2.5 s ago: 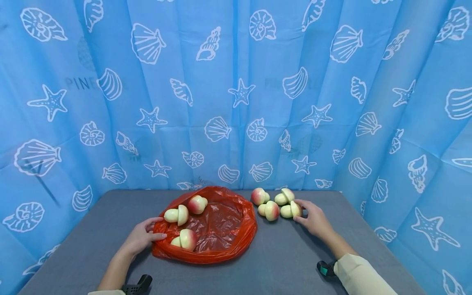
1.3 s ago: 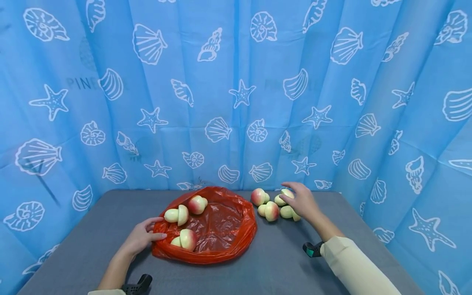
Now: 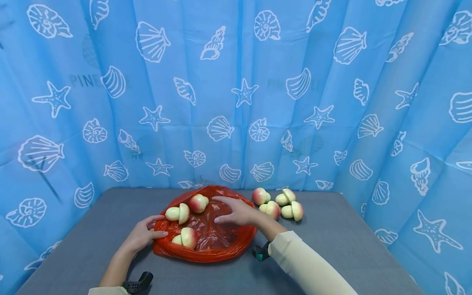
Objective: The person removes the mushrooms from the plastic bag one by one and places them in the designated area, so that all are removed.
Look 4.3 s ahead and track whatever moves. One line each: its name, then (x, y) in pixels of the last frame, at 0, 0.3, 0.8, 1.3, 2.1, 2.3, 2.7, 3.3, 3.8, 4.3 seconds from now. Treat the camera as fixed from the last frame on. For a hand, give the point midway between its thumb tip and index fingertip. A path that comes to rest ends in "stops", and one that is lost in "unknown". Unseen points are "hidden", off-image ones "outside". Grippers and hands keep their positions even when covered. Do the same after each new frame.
cream toy mushroom with red-tipped cap: (186, 238) (186, 238) (186, 238) (185, 238) (198, 226) (204, 218) (223, 201) (255, 182) (279, 184) (296, 185)
right hand: (218, 209) (207, 216) (192, 227) (187, 234) (202, 220) (209, 214) (228, 197) (261, 179) (284, 181) (302, 183)

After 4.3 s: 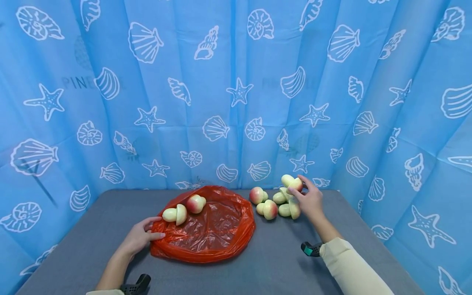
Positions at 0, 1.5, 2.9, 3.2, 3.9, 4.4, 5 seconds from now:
cream toy mushroom with red-tipped cap: (292, 184) (302, 196) stops
right hand: (298, 182) (306, 194) (298, 184) (290, 188) (256, 196) (228, 200) (213, 196)

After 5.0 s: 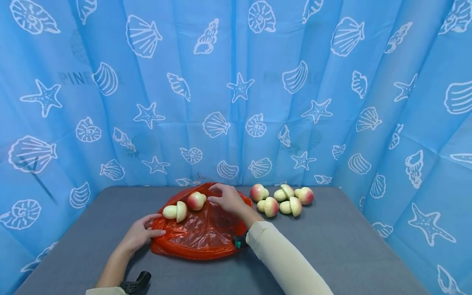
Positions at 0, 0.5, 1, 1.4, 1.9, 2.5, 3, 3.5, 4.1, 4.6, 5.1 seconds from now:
cream toy mushroom with red-tipped cap: (196, 201) (196, 200) (195, 202) (196, 205) (196, 205) (204, 211) (223, 200) (254, 193) (294, 194) (310, 200) (315, 205)
right hand: (213, 194) (202, 197) (197, 204) (199, 206) (200, 207) (206, 212) (226, 202) (257, 194) (297, 195) (313, 199) (318, 204)

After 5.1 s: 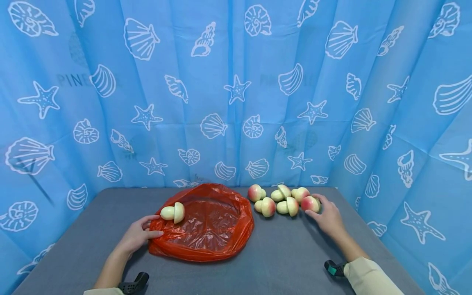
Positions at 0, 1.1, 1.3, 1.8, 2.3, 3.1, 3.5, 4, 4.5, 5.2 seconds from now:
right hand: (315, 203) (313, 207) (314, 205) (312, 203) (300, 203) (269, 202) (250, 202) (230, 205) (213, 204) (194, 207)

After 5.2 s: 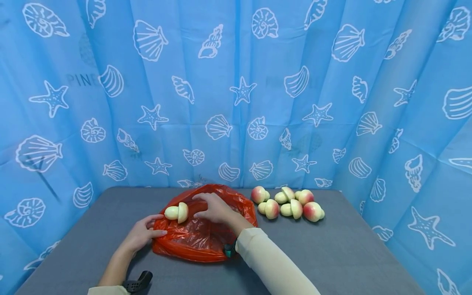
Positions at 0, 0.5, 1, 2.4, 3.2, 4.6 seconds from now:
cream toy mushroom with red-tipped cap: (177, 212) (177, 213) (178, 212) (201, 205) (253, 190) (328, 189)
right hand: (198, 207) (186, 210) (185, 211) (205, 204) (259, 189) (336, 188)

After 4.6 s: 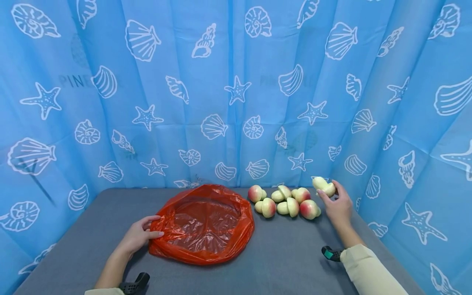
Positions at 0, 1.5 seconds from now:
cream toy mushroom with red-tipped cap: (324, 187) (325, 203)
right hand: (331, 186) (330, 198)

